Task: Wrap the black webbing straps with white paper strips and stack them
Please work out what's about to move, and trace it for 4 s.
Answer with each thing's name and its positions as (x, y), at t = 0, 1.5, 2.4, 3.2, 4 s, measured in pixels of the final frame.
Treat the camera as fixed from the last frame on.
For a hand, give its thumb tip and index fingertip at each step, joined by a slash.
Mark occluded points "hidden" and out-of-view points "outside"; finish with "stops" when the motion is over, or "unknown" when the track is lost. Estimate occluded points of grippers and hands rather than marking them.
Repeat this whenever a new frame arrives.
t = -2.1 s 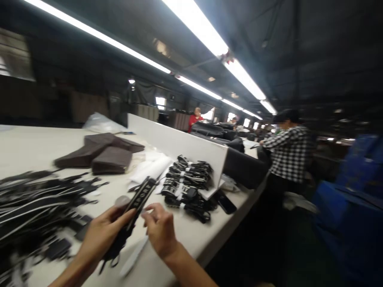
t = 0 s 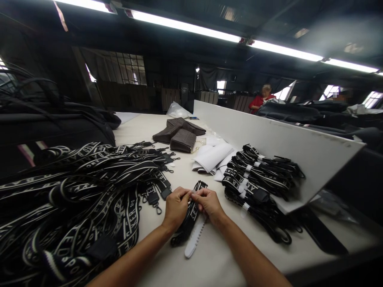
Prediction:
black lettered webbing strap: (190, 213) (189, 217) (184, 207) (286, 125) hidden
left hand: (190, 192)/(193, 196) (192, 199)/(192, 200) (188, 187)/(183, 188) (188, 186)/(186, 189) (141, 162)/(141, 161)
right hand: (191, 194)/(196, 198) (192, 197)/(194, 194) (193, 192)/(198, 202) (284, 129)/(281, 121) (202, 200)/(199, 201)

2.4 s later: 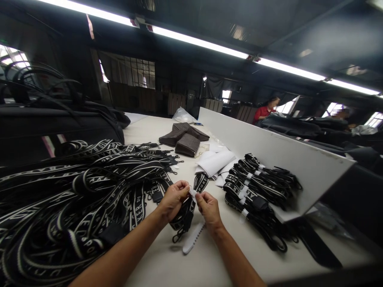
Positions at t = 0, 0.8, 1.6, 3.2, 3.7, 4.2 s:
black lettered webbing strap: (189, 206) (286, 139) hidden hidden hidden hidden
left hand: (194, 187)/(188, 188) (195, 186)/(192, 189) (155, 160)/(154, 160) unknown
right hand: (197, 192)/(201, 204) (284, 142)/(282, 135) (206, 201)/(202, 202) (193, 189)/(193, 180) unknown

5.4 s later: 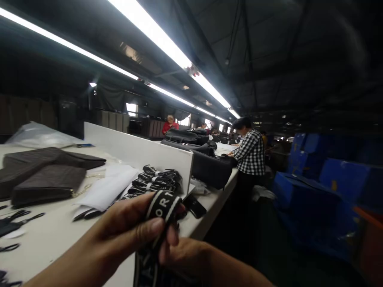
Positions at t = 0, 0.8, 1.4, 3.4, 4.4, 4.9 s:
black lettered webbing strap: (157, 227) (143, 225) (143, 231) (149, 210) (133, 229) outside
left hand: (160, 222)/(168, 224) (159, 187)/(161, 173) (162, 207)/(163, 185) unknown
right hand: (154, 252)/(150, 270) (153, 219)/(136, 223) (159, 196)/(153, 191) (162, 208)/(154, 212) (136, 191)/(144, 188) (95, 252)/(102, 252)

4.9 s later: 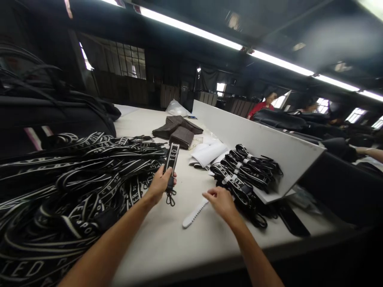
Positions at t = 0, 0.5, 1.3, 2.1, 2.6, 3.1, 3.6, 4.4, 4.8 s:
black lettered webbing strap: (171, 169) (178, 176) (182, 184) (190, 195) (179, 185) (180, 188) (184, 202) stops
white paper strip: (196, 211) (192, 214) (192, 171) (184, 179) (183, 189) (180, 180) (185, 187) stops
left hand: (177, 168)/(174, 171) (181, 177)/(179, 181) (180, 174)/(183, 180) (191, 188)/(190, 184) (182, 179)/(182, 179) (182, 182)/(181, 182) (185, 195)/(189, 196) (181, 184)/(182, 188) (179, 184)/(181, 189)
right hand: (204, 192)/(207, 194) (201, 201)/(203, 204) (189, 177)/(193, 169) (189, 185)/(188, 184) (187, 188)/(189, 185) (189, 187)/(184, 185) (188, 186)/(186, 187) (182, 186)/(186, 190) (181, 185)/(183, 187)

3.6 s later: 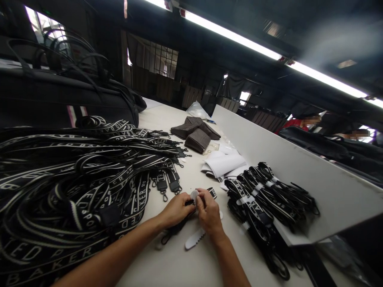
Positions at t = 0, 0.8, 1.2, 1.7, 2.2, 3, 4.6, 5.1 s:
black lettered webbing strap: (189, 211) (188, 212) (188, 213) (188, 214) (186, 214) (190, 211) (235, 207) (235, 207)
white paper strip: (195, 196) (193, 195) (192, 195) (193, 196) (193, 197) (194, 193) (237, 209) (237, 209)
left hand: (194, 206)/(197, 208) (191, 193)/(192, 197) (190, 192)/(191, 198) (193, 192)/(191, 193) (193, 193)/(191, 198) (194, 186)/(191, 187) (108, 141)/(105, 136) (105, 129)/(100, 127)

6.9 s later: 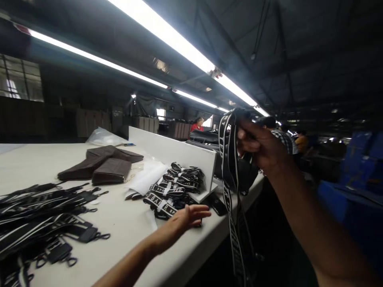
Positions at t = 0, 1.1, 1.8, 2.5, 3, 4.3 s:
black lettered webbing strap: (230, 171) (202, 194) (168, 213) (164, 203) (174, 194) (94, 206)
left hand: (188, 205)/(209, 209) (210, 202)/(216, 205) (167, 166)/(170, 164) (167, 148)/(168, 143) (148, 191)/(149, 181) (95, 200)/(96, 205)
right hand: (236, 116)/(237, 130) (207, 147)/(198, 146) (170, 240)/(170, 248) (172, 227)/(145, 231) (195, 208)/(190, 209) (151, 228)/(148, 227)

